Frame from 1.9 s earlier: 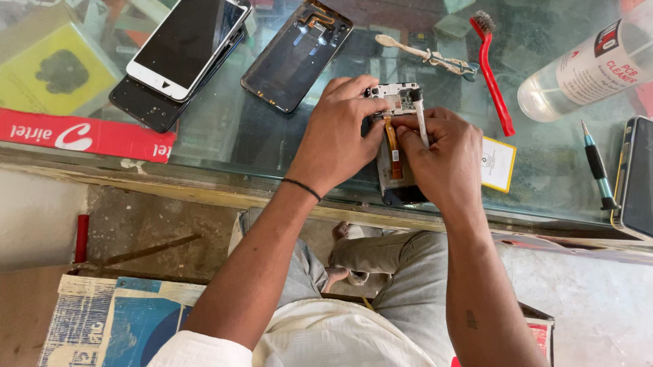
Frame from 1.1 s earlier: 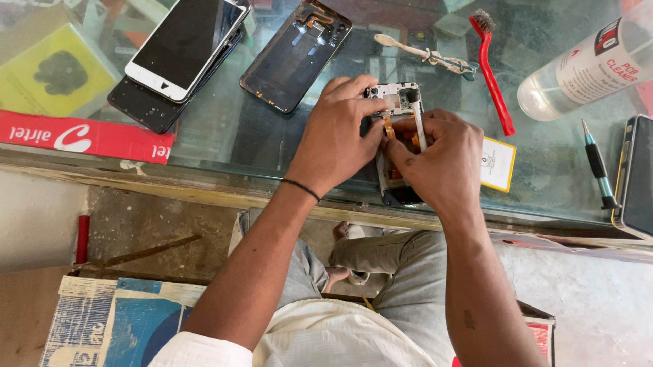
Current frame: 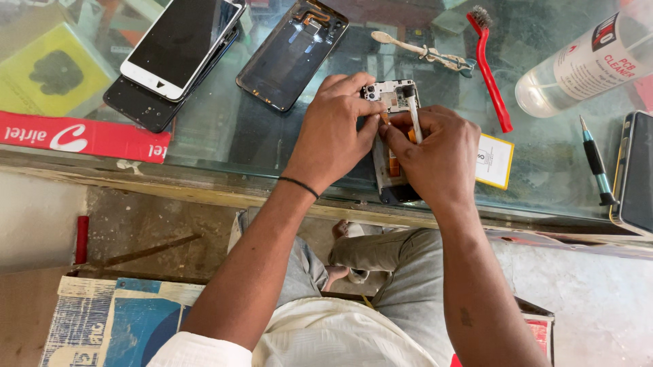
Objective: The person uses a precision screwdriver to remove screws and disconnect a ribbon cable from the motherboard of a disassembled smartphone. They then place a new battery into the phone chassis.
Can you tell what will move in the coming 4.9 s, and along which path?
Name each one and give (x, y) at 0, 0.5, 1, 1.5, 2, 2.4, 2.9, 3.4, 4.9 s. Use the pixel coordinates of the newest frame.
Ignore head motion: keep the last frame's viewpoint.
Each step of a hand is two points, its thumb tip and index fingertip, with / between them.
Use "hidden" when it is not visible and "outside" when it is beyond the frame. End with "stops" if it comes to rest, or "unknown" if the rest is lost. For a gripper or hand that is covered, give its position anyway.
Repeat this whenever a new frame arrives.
white precision screwdriver with black cap: (414, 117) (411, 118) (413, 119) (415, 118) (417, 118) (489, 122) (491, 85) (482, 78) (474, 72)
left hand: (376, 115)/(382, 106) (378, 114)/(380, 106) (378, 107)/(378, 106) (381, 107)/(379, 105) (371, 99)/(378, 99) (365, 100)/(374, 94) (381, 132)/(380, 100) (379, 130)/(379, 100) (385, 125)/(386, 92)
right hand: (390, 129)/(394, 117) (389, 129)/(394, 116) (385, 131)/(394, 118) (388, 130)/(395, 118) (387, 132)/(401, 123) (505, 82)/(462, 99) (475, 81)/(511, 54) (463, 75)/(499, 50) (464, 69)/(480, 40)

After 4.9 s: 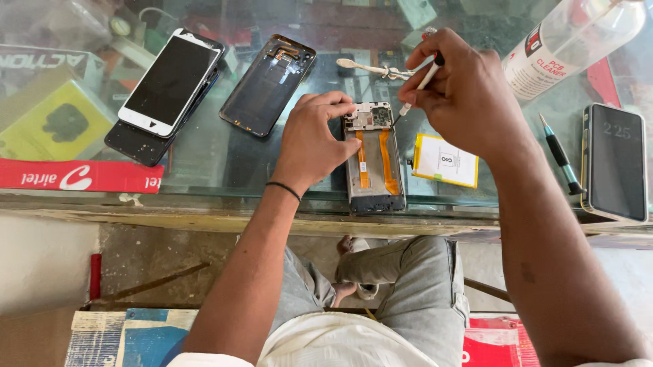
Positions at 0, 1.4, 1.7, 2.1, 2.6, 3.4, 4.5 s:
white precision screwdriver with black cap: (419, 88) (424, 103) (416, 110) (414, 106) (412, 120) (411, 119) (415, 114)
right hand: (411, 86)/(419, 61) (423, 104)/(397, 83) (416, 108)/(407, 84) (420, 104)/(423, 96) (426, 114)/(423, 108) (427, 111)/(421, 108) (420, 107)/(423, 89)

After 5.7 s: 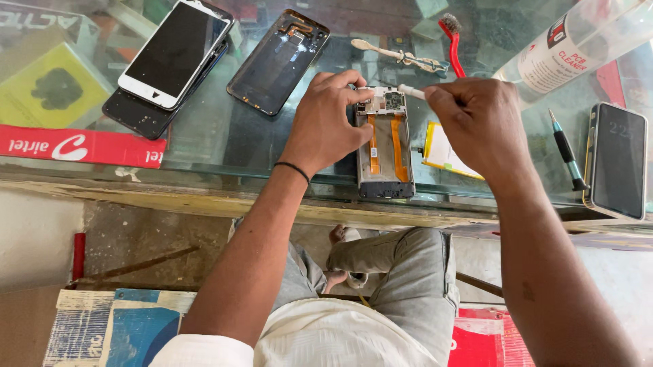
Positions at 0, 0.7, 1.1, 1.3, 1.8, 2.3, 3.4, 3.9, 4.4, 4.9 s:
white precision screwdriver with black cap: (423, 95) (401, 89) (400, 88) (406, 80) (377, 84) (384, 95) (367, 95) (369, 94) (374, 94) (377, 90)
left hand: (365, 126)/(372, 98) (365, 126)/(368, 98) (364, 125)/(369, 98) (364, 126)/(368, 100) (364, 126)/(358, 108) (365, 125)/(365, 105) (363, 126)/(366, 101) stops
right hand: (425, 93)/(425, 87) (398, 88)/(400, 81) (398, 84)/(401, 80) (397, 81)/(401, 77) (369, 97)/(376, 82) (386, 107)/(383, 89) (376, 94)/(366, 55) (375, 93)/(365, 48) (384, 95)/(370, 51) (366, 100)/(362, 54)

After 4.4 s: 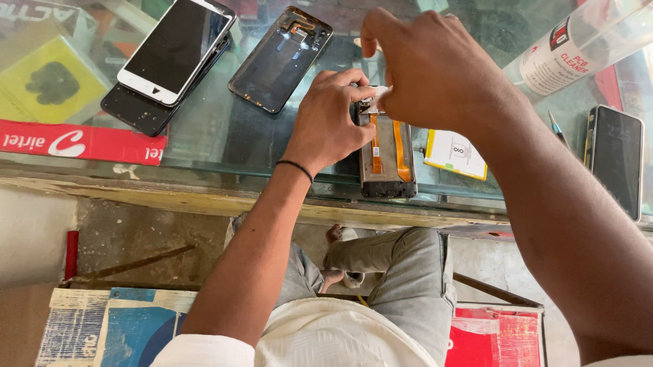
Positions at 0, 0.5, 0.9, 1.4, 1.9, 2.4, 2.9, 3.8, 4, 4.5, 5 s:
white precision screwdriver with black cap: (382, 94) (385, 90) (386, 90) (383, 70) (396, 79) (389, 103) (397, 91) (385, 93) (407, 88) (454, 95) (491, 151)
right hand: (391, 94)/(378, 50) (374, 100)/(372, 53) (395, 91)/(379, 61) (372, 80)/(381, 38) (389, 85)/(389, 38) (406, 106)/(394, 77) (400, 92)/(405, 73) (381, 87)/(395, 72) (395, 88)/(400, 69) (455, 100)/(464, 89) (486, 164)/(489, 155)

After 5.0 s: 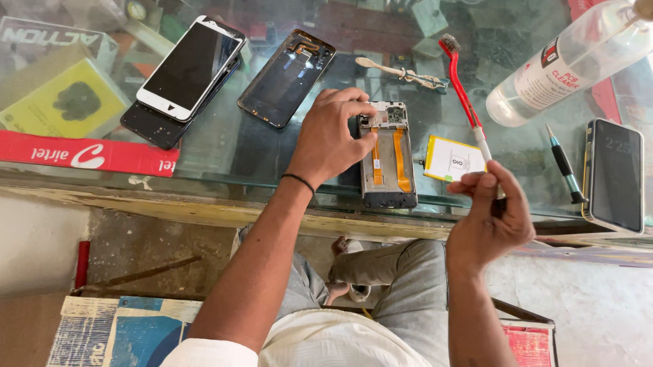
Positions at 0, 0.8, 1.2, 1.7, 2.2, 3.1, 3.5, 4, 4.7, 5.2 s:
white precision screwdriver with black cap: (488, 161) (445, 169) (467, 169) (451, 92) (391, 91) (385, 88) (384, 89) (363, 110) (380, 100) (376, 104)
left hand: (371, 133)/(370, 118) (369, 124)/(367, 121) (361, 132)/(366, 112) (372, 139)/(368, 107) (371, 138)/(368, 104) (372, 139)/(367, 106) (374, 139)/(365, 99) (371, 139)/(362, 99) (376, 138)/(360, 93) (376, 139)/(361, 92)
right hand: (484, 174)/(486, 165) (413, 196)/(442, 181) (458, 191)/(468, 178) (464, 84)/(463, 76) (399, 82)/(401, 72) (379, 79)/(397, 70) (386, 97)/(381, 80) (372, 99)/(382, 97) (380, 90)/(365, 69) (383, 98)/(371, 68)

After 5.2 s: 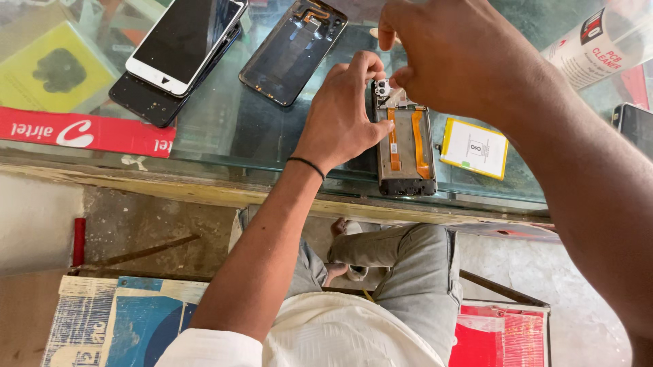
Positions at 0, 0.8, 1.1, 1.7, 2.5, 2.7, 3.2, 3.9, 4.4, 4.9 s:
white precision screwdriver with black cap: (396, 86) (409, 86) (421, 89) (483, 107) (495, 130) stops
left hand: (390, 124)/(377, 71) (388, 125)/(378, 76) (390, 124)/(379, 74) (387, 125)/(382, 90) (388, 125)/(385, 91) (387, 125)/(383, 93) (386, 106)/(386, 98) (383, 106)/(379, 110) (386, 104)/(378, 108) (388, 96)/(383, 96)
right hand: (404, 79)/(392, 43) (405, 88)/(414, 75) (411, 93)/(417, 74) (474, 106)/(490, 91) (505, 136)/(507, 125) (509, 136)/(510, 128) (515, 138)/(513, 130) (526, 139)/(525, 127) (525, 139)/(523, 129) (523, 144)/(517, 132)

